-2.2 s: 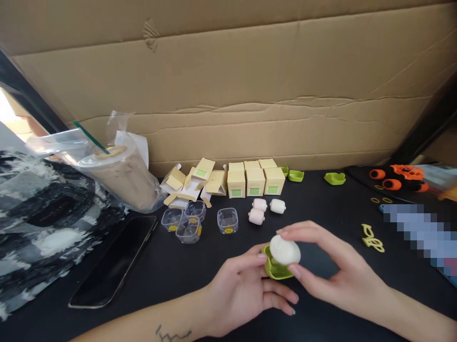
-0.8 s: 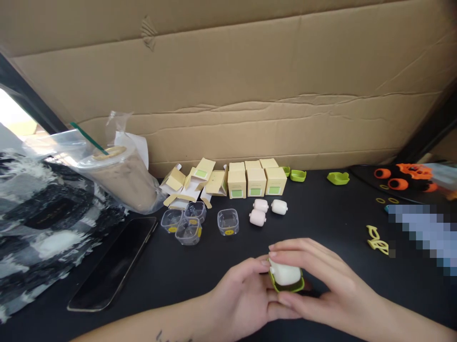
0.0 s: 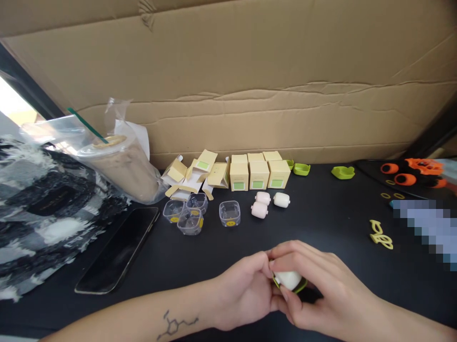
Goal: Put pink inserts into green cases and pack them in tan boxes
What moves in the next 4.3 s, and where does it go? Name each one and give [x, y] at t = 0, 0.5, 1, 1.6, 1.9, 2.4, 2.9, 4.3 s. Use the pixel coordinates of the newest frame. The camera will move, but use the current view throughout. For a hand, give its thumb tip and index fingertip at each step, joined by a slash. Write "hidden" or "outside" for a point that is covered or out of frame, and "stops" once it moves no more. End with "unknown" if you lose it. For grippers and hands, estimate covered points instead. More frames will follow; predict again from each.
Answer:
white rounded insert: [288, 279] [287, 277] [288, 276] [297, 257] [288, 270] [287, 270] [289, 272] [285, 274]
green case lid: [288, 287] [276, 279] [283, 285] [279, 271] [278, 278] [277, 279] [276, 278] [285, 286]
left hand: [279, 265]/[290, 269] [274, 265]/[293, 278] [272, 264]/[291, 276] [269, 256]/[292, 267] [268, 258]/[299, 273] [267, 262]/[303, 276] [269, 263]/[296, 266] [272, 273]/[285, 276]
right hand: [294, 284]/[271, 274] [286, 289]/[271, 268] [283, 302]/[274, 271] [295, 275]/[295, 249] [286, 285]/[275, 261] [285, 286]/[275, 260] [291, 290]/[277, 261] [293, 284]/[274, 291]

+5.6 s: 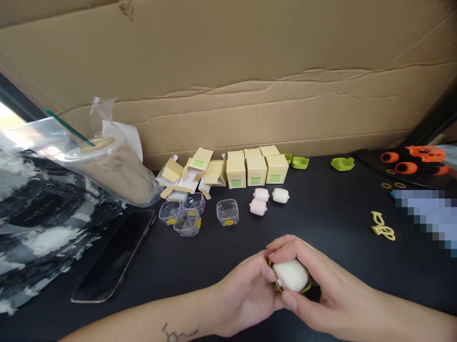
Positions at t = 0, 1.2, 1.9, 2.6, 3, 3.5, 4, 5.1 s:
white rounded insert: [291, 275] [299, 266] [306, 245] [285, 266] [286, 274] [290, 280] [265, 248] [306, 217]
green case lid: [292, 281] [283, 264] [277, 244] [273, 270] [283, 279] [285, 284] [265, 249] [312, 226]
left hand: [279, 281]/[291, 259] [288, 263]/[294, 248] [268, 240]/[290, 244] [269, 251]/[302, 272] [273, 258]/[293, 268] [275, 268]/[286, 274] [270, 251]/[276, 240] [229, 223]/[232, 201]
right hand: [289, 292]/[275, 273] [302, 268]/[286, 252] [305, 259]/[301, 228] [286, 271]/[266, 253] [288, 276]/[265, 264] [294, 280]/[272, 270] [294, 272]/[276, 234] [306, 224]/[295, 200]

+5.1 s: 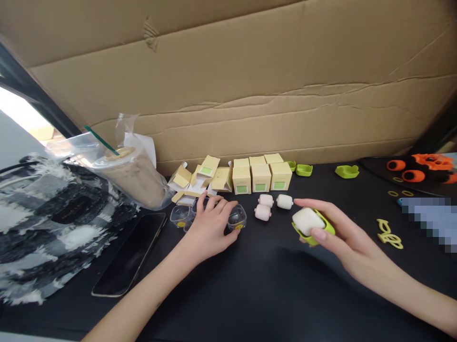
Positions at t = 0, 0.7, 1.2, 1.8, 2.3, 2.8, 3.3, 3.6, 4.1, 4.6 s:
green case lid: [313, 230] [294, 256] [291, 262] [288, 261] [287, 262] [289, 266] [288, 265] [289, 240] [292, 230] hidden
clear plastic case base: [236, 218] [278, 265] [279, 268] [279, 270] [278, 269] [284, 277] [285, 277] [286, 251] [291, 243] hidden
tan box with green label: [208, 168] [208, 168] [208, 168] [208, 168] [208, 168] [208, 168] [208, 168] [206, 169] [224, 148] [277, 226]
left hand: [235, 227]/[238, 205] [289, 293]/[281, 235] [289, 296]/[285, 253] [288, 293]/[285, 253] [288, 295]/[281, 236] [282, 302]/[281, 230] [211, 167]/[205, 161] [207, 171]/[203, 167] [218, 153]/[216, 147] [265, 233]/[271, 210]
right hand: [308, 228]/[297, 205] [289, 270]/[278, 237] [287, 277]/[272, 246] [289, 268]/[274, 249] [286, 275]/[273, 253] [294, 285]/[271, 252] [296, 284]/[269, 249] [293, 253]/[274, 228] [303, 250]/[289, 232] [300, 274]/[296, 230]

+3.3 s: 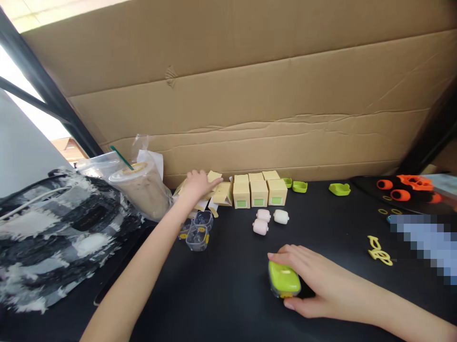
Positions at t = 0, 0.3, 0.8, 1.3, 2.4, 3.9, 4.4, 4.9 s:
green case lid: [284, 277] [286, 253] [285, 241] hidden [292, 241] hidden hidden hidden
clear plastic case base: [282, 290] [283, 264] [285, 254] hidden hidden hidden hidden hidden
tan box with green label: [214, 180] [211, 183] [230, 169] [269, 234] [270, 227] [281, 236] [282, 242] [275, 248]
left hand: [215, 182]/[210, 176] [211, 185]/[207, 181] [223, 172]/[220, 165] [261, 242]/[268, 223] [270, 260]/[268, 237] [283, 290]/[275, 240] [278, 282]/[281, 255] [264, 250]/[251, 211]
right hand: [293, 298]/[267, 262] [290, 267]/[272, 241] [297, 262]/[284, 243] [295, 285]/[289, 241] [303, 306]/[286, 265] [306, 275]/[297, 267] [304, 277]/[293, 267] [309, 291]/[293, 291]

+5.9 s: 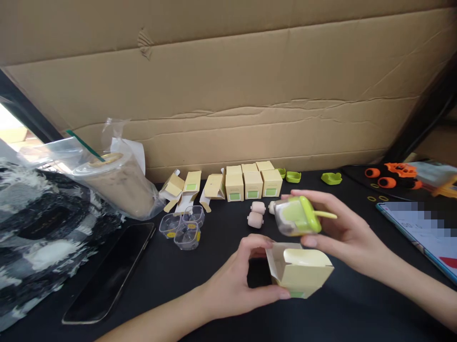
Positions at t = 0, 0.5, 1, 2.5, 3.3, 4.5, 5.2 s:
green case lid: [307, 215] [298, 252] [286, 263] hidden hidden hidden hidden
clear plastic case base: [288, 218] [284, 262] hidden hidden hidden hidden hidden
tan box with green label: [300, 273] [291, 272] [290, 271] [290, 264] [289, 267] [290, 183] [290, 183]
green case lid: [282, 173] [282, 173] [282, 173] [282, 173] [282, 173] hidden [307, 183]
green case lid: [293, 177] [293, 177] [293, 177] [293, 177] [293, 177] hidden [319, 193]
left hand: [288, 302]/[272, 251] [285, 295]/[272, 249] [284, 293]/[278, 244] [285, 295]/[273, 240] [282, 292]/[274, 247] [265, 283]/[279, 271] [243, 237]/[248, 236]
right hand: [299, 236]/[293, 196] [298, 270]/[286, 233] [296, 268]/[281, 257] [292, 244]/[274, 241] [291, 264]/[274, 246] [284, 170]/[280, 165] [310, 192]/[307, 186]

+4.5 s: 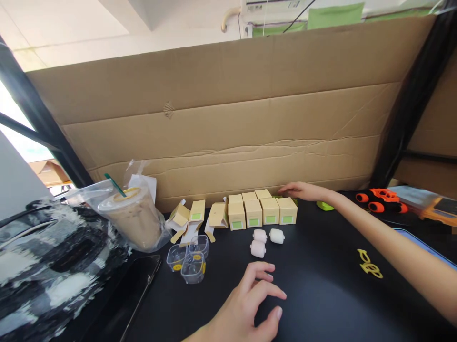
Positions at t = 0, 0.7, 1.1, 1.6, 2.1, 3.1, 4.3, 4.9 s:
green case lid: hidden [306, 210] [327, 227] [288, 293] [268, 267] [265, 264] [279, 277] [278, 275]
green case lid: hidden [319, 220] [344, 232] [351, 237] stops
yellow loop strap: [369, 268] [369, 268] [369, 268] [369, 268] [374, 269] [348, 253] [281, 276] [283, 277]
left hand: [273, 318]/[285, 303] [249, 266]/[253, 265] [255, 277]/[258, 273] [272, 283]/[276, 278] [268, 268]/[273, 272] [262, 263]/[268, 264] [272, 280]/[278, 276] [276, 286]/[275, 278]
right hand: [283, 198]/[278, 194] [311, 219]/[307, 213] [328, 233]/[329, 229] [301, 302]/[302, 299] [374, 267]/[369, 269] [351, 248]/[352, 256] [280, 282]/[280, 288] [282, 285]/[279, 289]

